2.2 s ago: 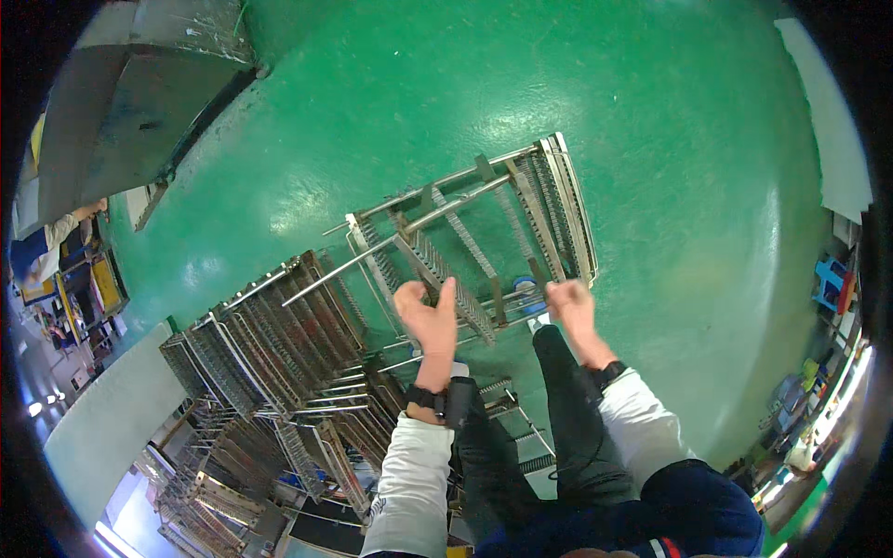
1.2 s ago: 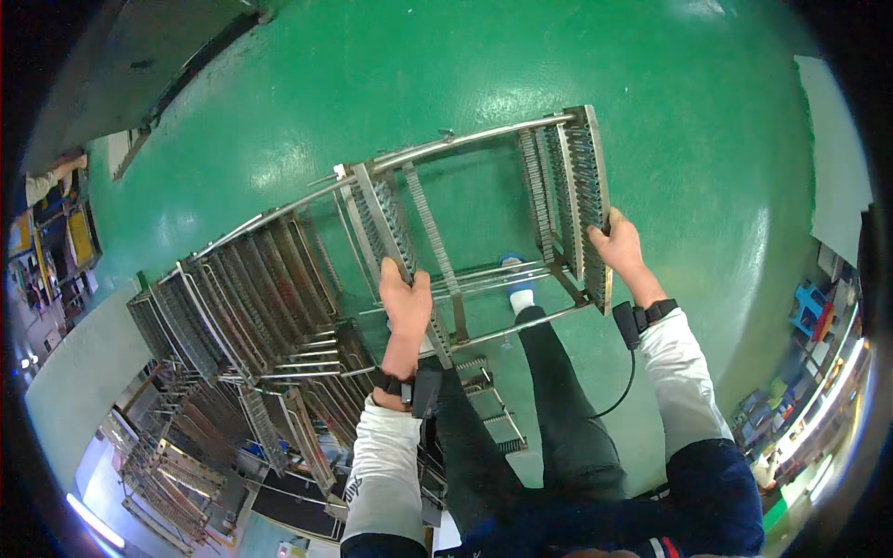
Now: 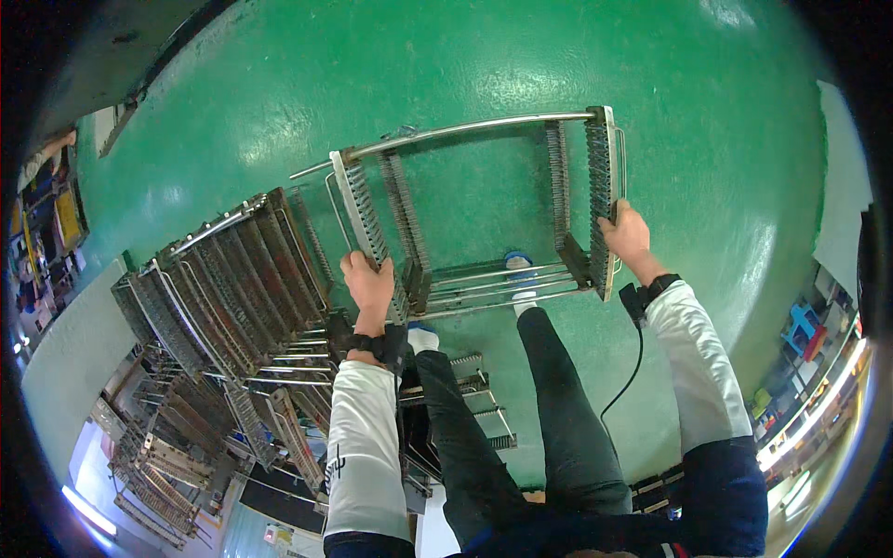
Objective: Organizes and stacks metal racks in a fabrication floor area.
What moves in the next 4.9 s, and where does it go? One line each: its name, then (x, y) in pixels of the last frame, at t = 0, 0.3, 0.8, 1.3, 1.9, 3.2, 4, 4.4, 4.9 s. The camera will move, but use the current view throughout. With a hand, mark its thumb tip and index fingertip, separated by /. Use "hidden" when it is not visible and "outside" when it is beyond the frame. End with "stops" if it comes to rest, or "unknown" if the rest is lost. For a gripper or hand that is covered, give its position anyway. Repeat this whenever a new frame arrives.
steel slotted rack with side handles: (486, 220) (488, 216) (484, 212) (482, 224) (468, 243) (491, 242) stops
steel slotted rack with side handles: hidden hidden hidden hidden (287, 450) (311, 417) (261, 456) (398, 426) (495, 236)
left hand: (387, 261)/(367, 261) (386, 256)/(358, 248) (376, 260)/(350, 255) (395, 260)/(365, 254) (435, 305)/(415, 297) (305, 390)/(303, 398) (232, 452)/(240, 469) (310, 371)/(320, 392) (373, 247)/(380, 269)
right hand: (603, 220)/(617, 213) (597, 222)/(610, 216) (592, 222)/(606, 215) (609, 219)/(626, 208) (614, 253)/(626, 250) (397, 376)/(400, 382) (362, 433)/(369, 444) (593, 301)/(583, 317) (602, 178)/(603, 192)

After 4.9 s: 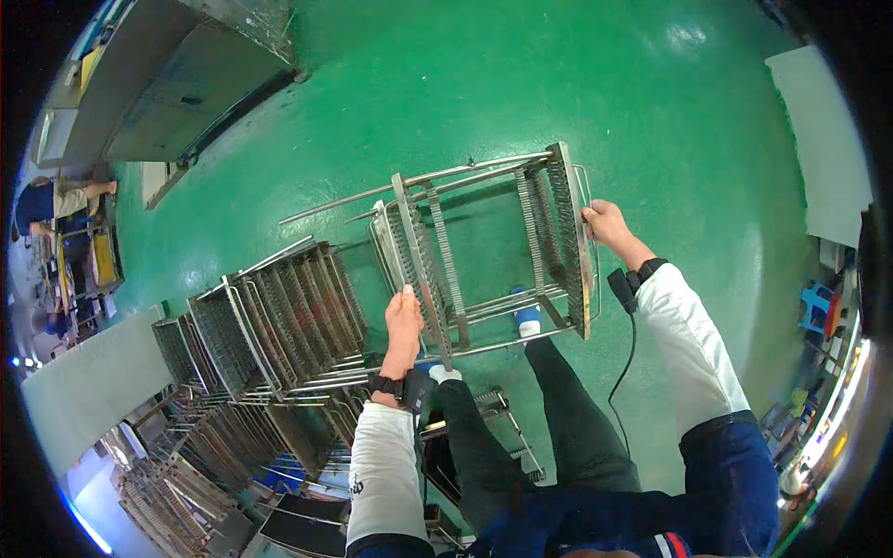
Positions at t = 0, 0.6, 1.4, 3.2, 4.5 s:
steel slotted rack with side handles: (500, 254) (504, 257) (481, 259) (401, 195) (426, 232)
left hand: (408, 287)/(415, 305) (414, 294)/(423, 309) (421, 276)/(391, 274) (308, 212)/(317, 214) (355, 276)/(335, 274)
right hand: (584, 209)/(588, 221) (581, 208)/(588, 216) (551, 250)/(575, 234) (478, 227)/(496, 213) (514, 267)/(529, 249)

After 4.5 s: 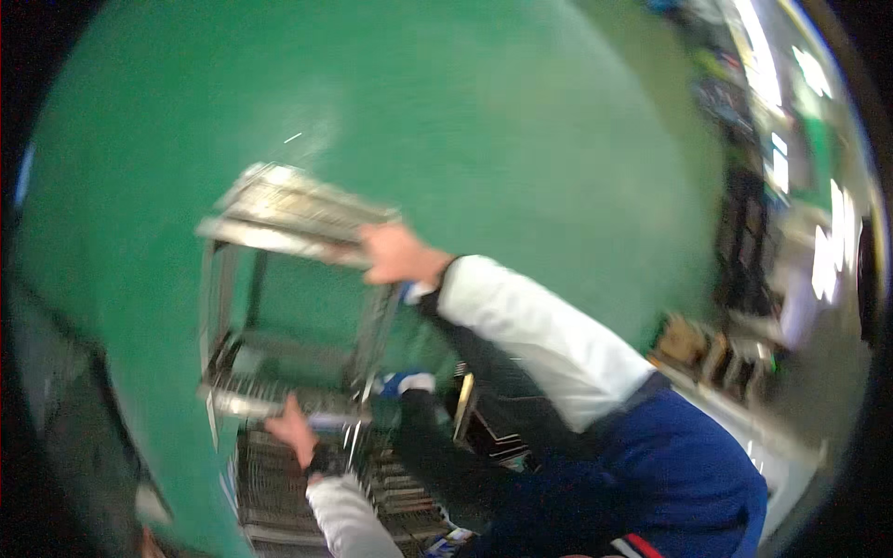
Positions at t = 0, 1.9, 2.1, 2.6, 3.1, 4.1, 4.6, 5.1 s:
steel slotted rack with side handles: (290, 321) (358, 258) (368, 240) (380, 235) (383, 246) (375, 258) (370, 262) (368, 264)
left hand: (294, 390)/(284, 402) (355, 323)/(317, 356) (360, 313)/(325, 344) (338, 311)/(315, 323) (345, 312)/(326, 321) (343, 325)/(326, 330) (320, 344)/(318, 338) (325, 352)/(314, 350)
right hand: (377, 270)/(373, 239) (403, 179)/(397, 138) (357, 259)/(350, 238) (332, 303)/(346, 267) (347, 298)/(360, 290) (335, 345)/(349, 311) (312, 360)/(327, 317) (325, 347)/(330, 302)

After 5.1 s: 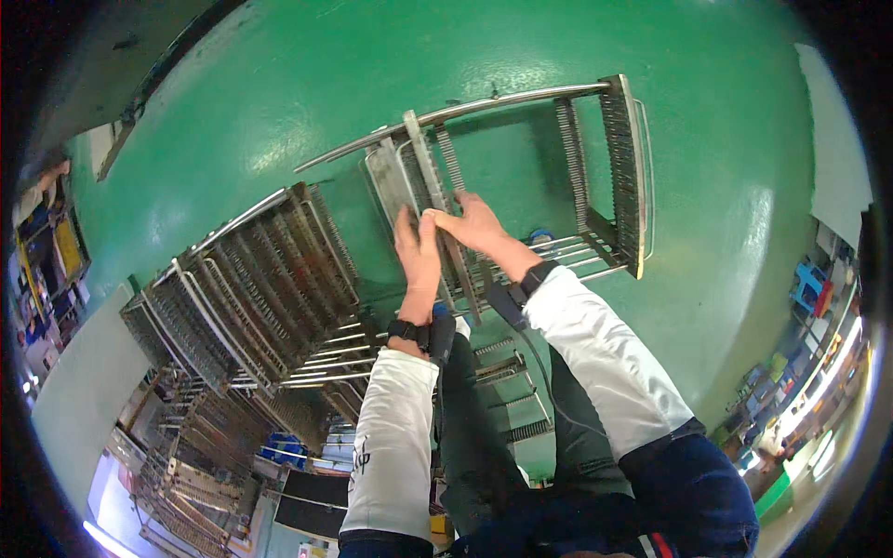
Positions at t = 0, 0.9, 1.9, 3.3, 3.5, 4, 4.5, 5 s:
steel slotted rack with side handles: (530, 198) (537, 192) (506, 240) (530, 197) (525, 204) (528, 178) (511, 196) (530, 241)
left hand: (426, 217)/(405, 207) (398, 231)/(375, 222) (525, 277)/(468, 260) (478, 282)/(435, 265) (467, 292)/(423, 276) (436, 288)/(398, 271) (433, 301)/(397, 287) (528, 237)/(480, 227)
right hand: (430, 214)/(459, 190) (606, 154)/(630, 149) (491, 148)/(481, 161) (567, 218)/(555, 184) (592, 216)/(579, 182) (577, 203)/(576, 193) (570, 196)/(571, 192) (619, 203)/(624, 204)

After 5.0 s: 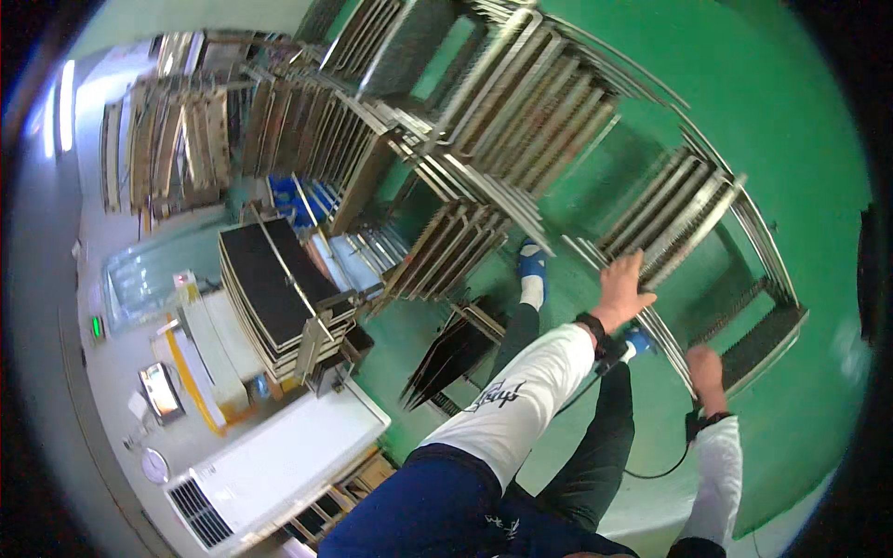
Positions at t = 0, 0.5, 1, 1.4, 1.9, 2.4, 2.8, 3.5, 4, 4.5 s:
tarnished brownish slotted rack: (402, 212) (402, 212) (426, 223) (423, 226) (420, 225) (443, 230) (437, 230) (433, 229) (418, 219) (383, 213)
left hand: (650, 295)/(637, 251) (498, 288)/(497, 287) (501, 282)/(487, 280) (503, 293)/(484, 290) (512, 287)/(491, 284) (537, 287)/(515, 282) (521, 281)/(500, 277) (483, 308)/(476, 326) (424, 206)/(392, 186) (396, 201)/(376, 209)
right hand: (694, 354)/(694, 359) (579, 338)/(586, 340) (573, 263)/(580, 256) (544, 248)/(567, 247) (550, 236)/(568, 244) (582, 237)/(595, 245) (578, 230)/(589, 234) (573, 227)/(579, 234) (531, 273)/(533, 281) (482, 312)/(483, 319)

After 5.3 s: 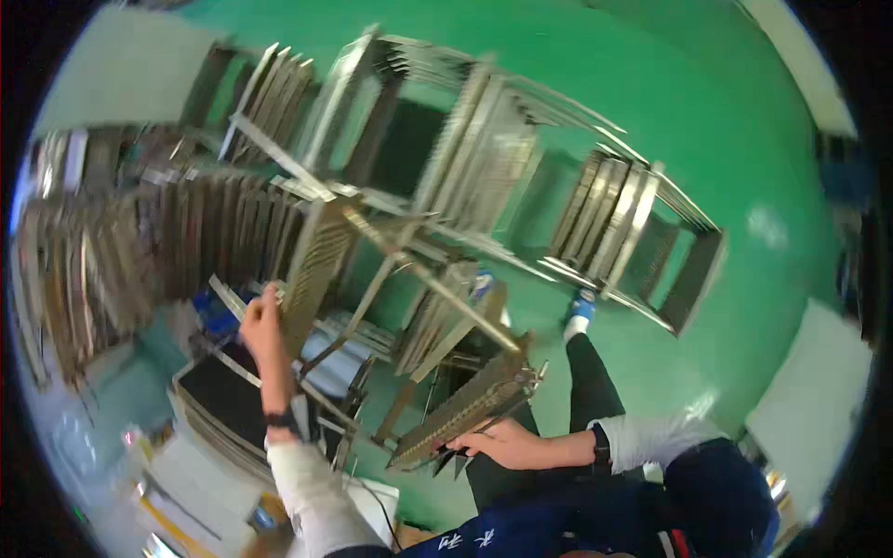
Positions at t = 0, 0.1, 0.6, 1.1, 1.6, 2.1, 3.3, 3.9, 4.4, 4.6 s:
tarnished brownish slotted rack: (391, 335) (435, 322) (737, 266) (684, 245) (641, 237) (648, 242) (665, 262) stops
left hand: (269, 286)/(276, 312) (271, 277)/(277, 301) (539, 213)/(532, 231) (564, 217)/(561, 230) (525, 220)/(516, 229) (527, 227)/(521, 238) (451, 313)/(453, 313) (347, 305)/(326, 297) (352, 296)/(335, 294) (354, 301)/(340, 304)
right hand: (467, 433)/(454, 437) (487, 428)/(477, 434) (697, 313)/(689, 319) (687, 252)/(683, 265) (634, 267)/(653, 267) (651, 277)/(667, 276) (580, 321)/(577, 319) (482, 328)/(490, 323) (488, 325)/(488, 327) (494, 329)/(493, 334)

